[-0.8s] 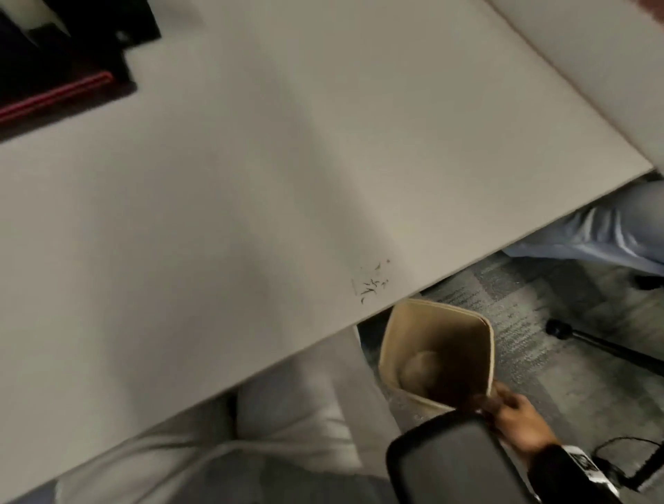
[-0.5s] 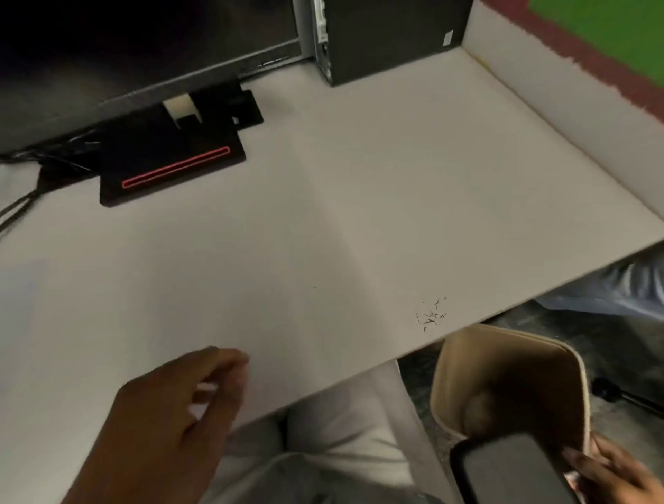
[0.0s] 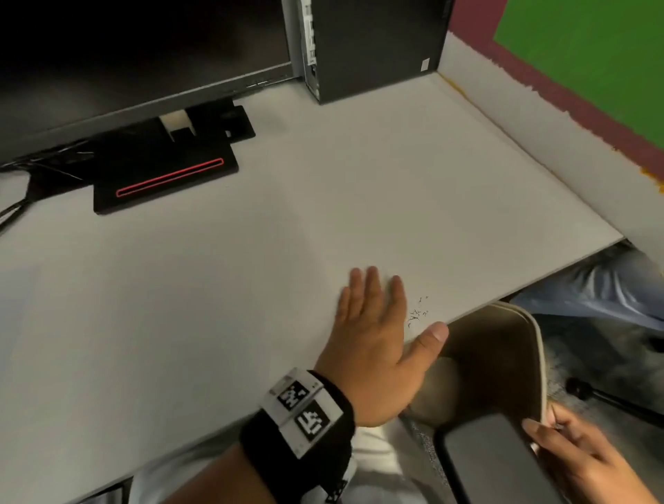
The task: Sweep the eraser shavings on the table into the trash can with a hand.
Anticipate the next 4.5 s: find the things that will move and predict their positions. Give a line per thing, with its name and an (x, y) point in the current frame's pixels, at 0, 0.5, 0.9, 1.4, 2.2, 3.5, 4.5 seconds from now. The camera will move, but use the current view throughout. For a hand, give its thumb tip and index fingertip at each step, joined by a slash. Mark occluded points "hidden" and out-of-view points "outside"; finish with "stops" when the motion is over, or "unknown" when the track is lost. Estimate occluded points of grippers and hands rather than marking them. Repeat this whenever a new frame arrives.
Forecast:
beige trash can: (479, 369) (475, 369) (465, 359) (462, 358) (468, 355) stops
dark eraser shavings: (416, 313) (416, 313) (416, 313) (416, 313) (423, 307) (454, 392) (454, 392)
left hand: (441, 328)/(399, 279) (460, 348)/(412, 283) (396, 288)/(344, 250) (392, 291)/(341, 258) (437, 306)/(417, 260) (427, 307)/(396, 270) (426, 286)/(434, 279)
right hand: (523, 430)/(526, 438) (523, 418)/(519, 424) (522, 412)/(522, 423) (519, 403)/(523, 418) (520, 402)/(524, 416) (513, 402)/(516, 415) (517, 405)/(528, 417)

